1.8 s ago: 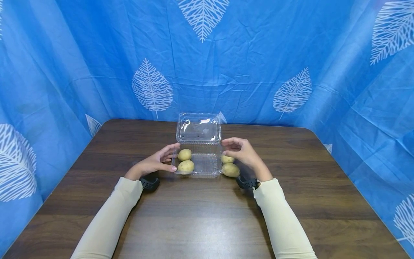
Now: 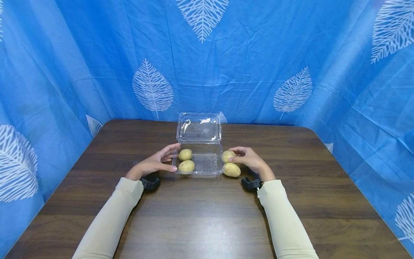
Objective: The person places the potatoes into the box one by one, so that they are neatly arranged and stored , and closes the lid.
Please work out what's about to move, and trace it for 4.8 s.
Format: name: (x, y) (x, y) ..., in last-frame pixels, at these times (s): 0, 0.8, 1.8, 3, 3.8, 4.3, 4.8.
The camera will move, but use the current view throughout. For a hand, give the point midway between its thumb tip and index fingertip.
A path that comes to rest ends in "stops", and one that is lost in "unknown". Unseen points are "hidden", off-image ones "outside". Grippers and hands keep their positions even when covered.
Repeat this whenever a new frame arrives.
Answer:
round yellow potato: (228, 157) (230, 156) (233, 150) (233, 144) (228, 146) (225, 147) (222, 149)
right hand: (231, 156) (232, 154) (236, 149) (236, 143) (232, 145) (228, 146) (225, 148)

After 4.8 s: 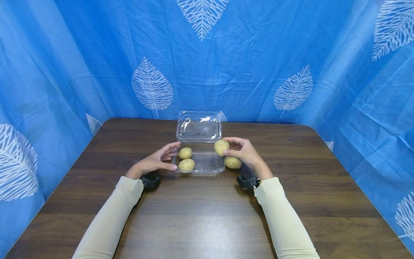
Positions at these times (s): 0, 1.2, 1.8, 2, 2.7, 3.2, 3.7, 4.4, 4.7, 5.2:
round yellow potato: (222, 147) (214, 152) (211, 156) (211, 157) (207, 161) (207, 165) stops
right hand: (225, 147) (216, 151) (214, 154) (213, 154) (208, 160) (207, 162) (207, 164) (207, 163) (207, 162) (208, 158)

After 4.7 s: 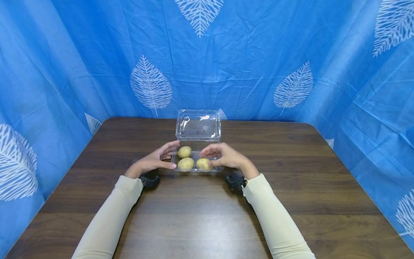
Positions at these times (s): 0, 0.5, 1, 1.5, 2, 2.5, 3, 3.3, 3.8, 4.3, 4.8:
oblong yellow potato: (231, 162) (231, 162) (231, 162) (231, 162) (231, 162) (231, 162) (231, 162) (231, 162) (231, 160) (232, 160) (234, 153)
right hand: (206, 161) (207, 157) (210, 153) (216, 151) (220, 148) (226, 147) (229, 150) (229, 154) (228, 160) (229, 160) (231, 153)

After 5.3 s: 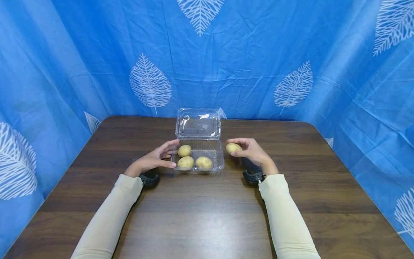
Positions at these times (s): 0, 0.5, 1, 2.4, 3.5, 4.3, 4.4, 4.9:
oblong yellow potato: (234, 149) (232, 147) (228, 145) (214, 144) (206, 146) (203, 148) stops
right hand: (231, 148) (229, 146) (226, 144) (214, 145) (205, 145) (203, 147) stops

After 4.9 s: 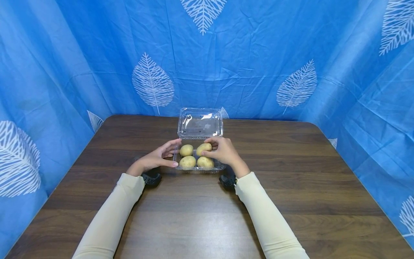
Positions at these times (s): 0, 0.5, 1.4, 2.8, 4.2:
right hand: (204, 149) (203, 150) (208, 149) (219, 140) (225, 139)

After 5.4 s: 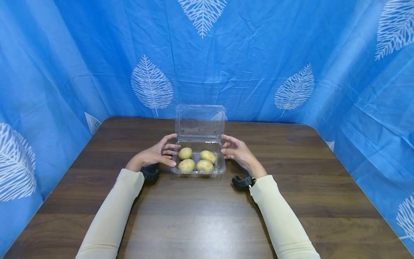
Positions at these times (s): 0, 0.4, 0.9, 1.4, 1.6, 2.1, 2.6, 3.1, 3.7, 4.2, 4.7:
clear plastic box with hinged lid: (199, 143) (200, 144) (199, 150) (198, 155) stops
right hand: (223, 144) (223, 145) (223, 147) (225, 149) (225, 147) (226, 142) (225, 143) (224, 149) (224, 154) stops

